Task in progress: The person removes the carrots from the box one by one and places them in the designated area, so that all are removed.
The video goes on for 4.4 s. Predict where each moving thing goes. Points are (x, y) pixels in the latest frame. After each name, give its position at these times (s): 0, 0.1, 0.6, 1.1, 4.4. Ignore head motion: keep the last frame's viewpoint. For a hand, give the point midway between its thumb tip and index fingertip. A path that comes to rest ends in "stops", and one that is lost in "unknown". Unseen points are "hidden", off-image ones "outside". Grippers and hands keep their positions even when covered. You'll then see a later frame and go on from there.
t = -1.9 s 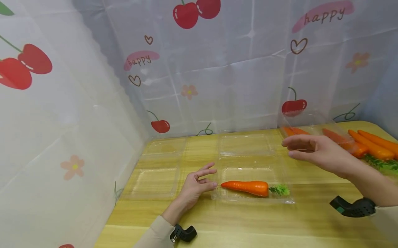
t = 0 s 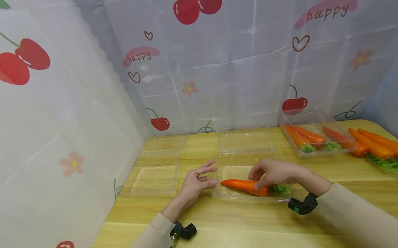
orange toy carrot: (251, 187) (251, 187) (251, 186) (256, 173) (389, 129)
right hand: (255, 186) (255, 187) (254, 187) (258, 173) (379, 150)

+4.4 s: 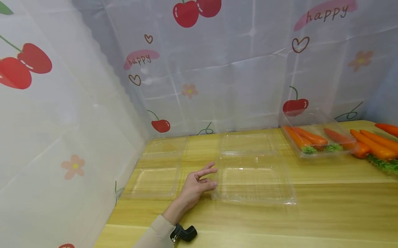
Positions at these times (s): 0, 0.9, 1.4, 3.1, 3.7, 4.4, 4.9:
right hand: (382, 152) (369, 155) (366, 152) (357, 121) (318, 143) (292, 170) (288, 172)

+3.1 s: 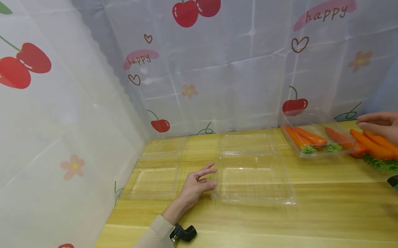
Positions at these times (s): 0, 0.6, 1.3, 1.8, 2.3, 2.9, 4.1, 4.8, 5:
clear plastic clamshell box: (251, 170) (251, 170) (251, 170) (249, 170) (242, 169) (228, 167) (210, 167) stops
left hand: (218, 177) (218, 177) (218, 176) (216, 175) (209, 173) (196, 168) (181, 170) (187, 165) (197, 164)
right hand: (356, 121) (317, 143) (291, 169) (288, 172) (280, 171) (264, 168) (244, 166) (253, 167) (261, 167)

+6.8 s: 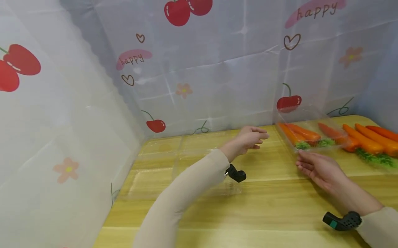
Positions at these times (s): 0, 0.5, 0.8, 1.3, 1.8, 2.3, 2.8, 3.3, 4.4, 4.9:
clear clamshell box with two carrots: (309, 132) (309, 132) (309, 132) (308, 133) (308, 135) (306, 138) (303, 142) (299, 147) (301, 155) (303, 158)
left hand: (271, 134) (280, 133) (282, 131) (282, 131) (281, 134) (278, 138) (275, 142) (268, 147) (268, 166) (271, 173)
right hand: (300, 152) (301, 152) (301, 153) (301, 155) (299, 155) (299, 159) (311, 165) (323, 172) (344, 176) (350, 180)

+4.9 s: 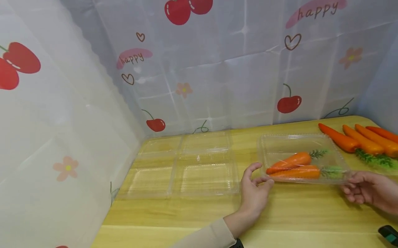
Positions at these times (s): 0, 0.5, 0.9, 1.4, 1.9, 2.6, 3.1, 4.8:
clear clamshell box with two carrots: (302, 159) (302, 159) (302, 159) (302, 160) (301, 160) (302, 160) (303, 160) (294, 150)

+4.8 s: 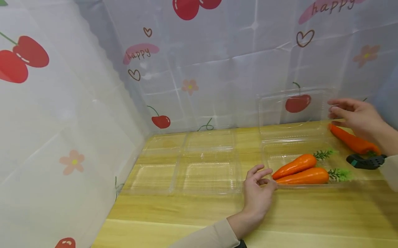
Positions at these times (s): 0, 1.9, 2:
clear clamshell box with two carrots: (303, 152) (303, 165) (303, 165)
right hand: (330, 104) (326, 121) (325, 120)

